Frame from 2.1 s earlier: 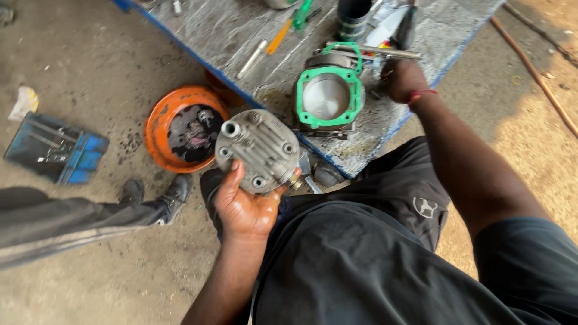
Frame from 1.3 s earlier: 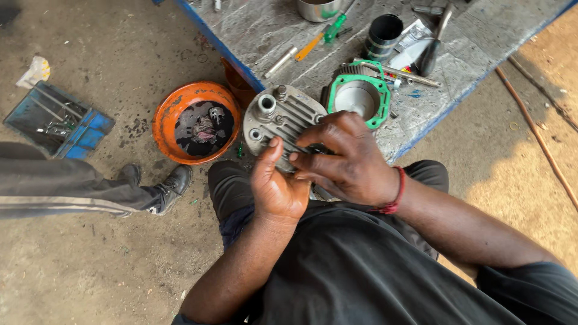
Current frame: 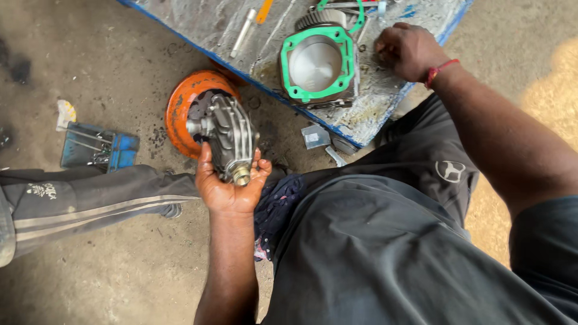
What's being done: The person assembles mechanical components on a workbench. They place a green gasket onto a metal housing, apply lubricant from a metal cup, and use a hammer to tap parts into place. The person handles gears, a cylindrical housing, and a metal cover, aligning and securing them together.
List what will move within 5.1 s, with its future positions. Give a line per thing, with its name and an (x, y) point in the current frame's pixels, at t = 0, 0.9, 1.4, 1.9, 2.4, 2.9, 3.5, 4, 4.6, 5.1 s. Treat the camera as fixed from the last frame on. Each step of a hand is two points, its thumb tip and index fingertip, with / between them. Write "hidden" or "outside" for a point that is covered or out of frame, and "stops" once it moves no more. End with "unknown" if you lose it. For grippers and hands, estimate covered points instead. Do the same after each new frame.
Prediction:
finned metal cylinder head cover: (229, 137) (228, 146) (233, 155) (237, 166) (230, 160) (248, 172) (245, 177) (249, 168) (244, 159) (246, 120)
steel hex bolt: hidden hidden (232, 181) (237, 190) (231, 186) (244, 201) (241, 205) (246, 197) (245, 187) (257, 152)
steel hex bolt: outside outside outside outside outside (347, 2) (403, 32) (403, 34) (357, 52) (283, 80)
left hand: (202, 146)/(223, 136) (197, 154)/(216, 138) (202, 161)/(210, 145) (206, 171)/(223, 161) (202, 166)/(216, 151) (214, 175)/(229, 157) (211, 181)/(224, 165) (216, 171)/(230, 155) (212, 164)/(221, 143) (216, 130)/(217, 109)
right hand: (385, 54)/(379, 48) (370, 53)/(370, 45) (346, 24)/(349, 22) outside outside (355, 41)/(356, 26) (401, 23)/(403, 10) (403, 39)/(400, 22) (414, 35)/(408, 19) (296, 69)/(292, 54)

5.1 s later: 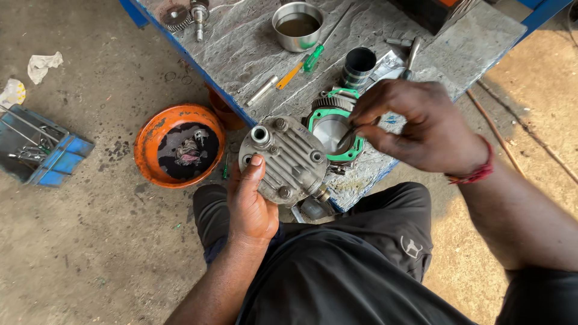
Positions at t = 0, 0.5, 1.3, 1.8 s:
finned metal cylinder head cover: (284, 160) (295, 148) (304, 130) (299, 129)
steel hex bolt: (284, 192) (293, 179) (315, 159) hidden
steel hex bolt: (346, 137) (337, 145) (335, 121) hidden
left hand: (255, 161)/(255, 141) (265, 145)/(270, 126) (306, 150)/(290, 125) (317, 147)/(288, 127)
right hand: (365, 133)/(368, 121) (341, 146)/(345, 136) (388, 124)/(386, 121) (300, 142)/(276, 125)

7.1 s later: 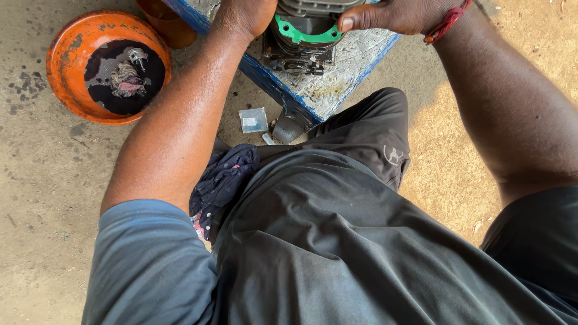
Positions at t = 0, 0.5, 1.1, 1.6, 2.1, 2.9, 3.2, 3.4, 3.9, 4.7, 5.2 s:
steel hex bolt: hidden (339, 23) (331, 45) stops
steel hex bolt: hidden (285, 17) hidden hidden hidden (283, 29) hidden hidden hidden hidden hidden

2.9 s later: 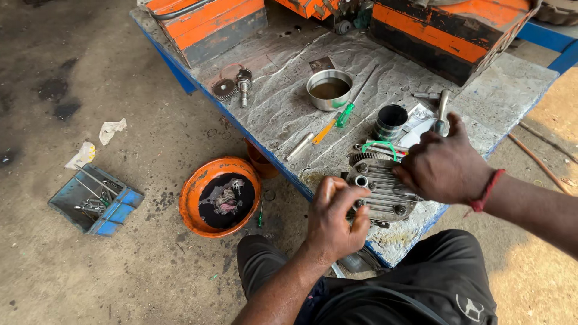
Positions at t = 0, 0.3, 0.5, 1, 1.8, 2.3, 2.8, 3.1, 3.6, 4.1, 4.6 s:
steel hex bolt: (400, 209) (400, 209) (400, 209) (400, 209) (400, 209) (400, 209) (400, 209) (400, 209) (400, 209) (403, 206) (417, 210)
left hand: (363, 210)/(363, 198) (368, 207)/(360, 202) (355, 208)/(368, 200) (361, 205)/(370, 201) (375, 210)/(356, 207) (374, 209)/(352, 200) (370, 208)/(354, 197) (356, 202)/(367, 192) (356, 202)/(369, 199) (359, 205)/(356, 199) (356, 176)/(351, 165)
right hand: (403, 174)/(428, 171) (394, 173)/(420, 169) (399, 173)/(420, 165) (399, 168)/(421, 166) (402, 174)/(415, 170) (398, 173)/(419, 173) (398, 172)/(417, 170) (401, 168)/(418, 166) (400, 192)/(402, 176) (397, 222)/(401, 205) (401, 230)/(410, 208)

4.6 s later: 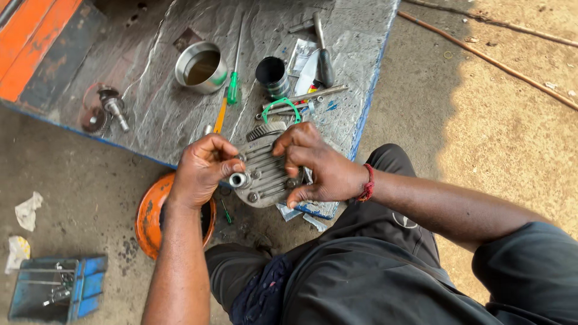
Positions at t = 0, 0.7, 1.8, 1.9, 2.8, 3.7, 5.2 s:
left hand: (240, 163)/(233, 152) (246, 160)/(236, 149) (239, 162)/(234, 150) (241, 161)/(236, 156) (227, 176)/(234, 163) (248, 228)/(251, 222) (272, 184)/(268, 167)
right hand: (291, 206)/(294, 178) (297, 204)/(298, 180) (292, 198)/(294, 184) (291, 202)/(291, 186) (280, 209)/(288, 194) (234, 178)/(232, 161) (302, 126)/(295, 119)

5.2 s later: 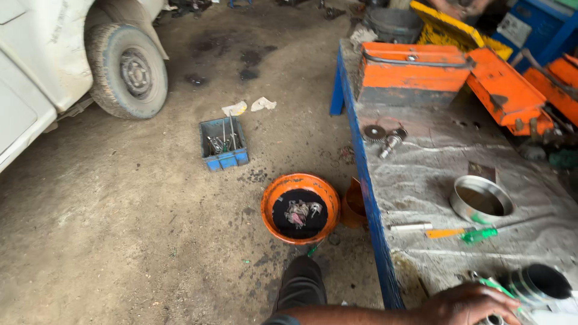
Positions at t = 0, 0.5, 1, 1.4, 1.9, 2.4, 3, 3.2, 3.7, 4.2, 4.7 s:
finned metal cylinder head cover: hidden (524, 309) (523, 314) (505, 314) stops
thin green ring gasket: (495, 287) (495, 287) (495, 287) (495, 287) (495, 287) (495, 287) (505, 263) (550, 268) outside (577, 237) (577, 237)
black cylinder sleeve: (536, 285) (536, 285) (536, 285) (536, 285) (536, 285) (536, 285) (536, 285) (536, 285) (536, 285) (536, 285) (543, 237)
long steel socket wrench bar: (561, 307) (561, 307) (561, 307) (561, 307) (539, 294) (517, 269) (509, 256) stops
steel hex bolt: outside outside outside outside (481, 316) (477, 318) (469, 317) (469, 318) (462, 308) (452, 308) (452, 308)
left hand: outside/(503, 324) (509, 289)/(522, 296) (510, 287)/(523, 297) outside/(478, 309) outside/(475, 312) outside/(488, 313) outside/(484, 315) outside/(483, 315) outside/(481, 308) outside/(479, 285) (423, 261)/(418, 249)
right hand: outside/(533, 315) outside outside outside outside (567, 321)/(570, 318) (523, 289)/(513, 276) (572, 289)/(570, 284) outside outside (546, 243)/(552, 238)

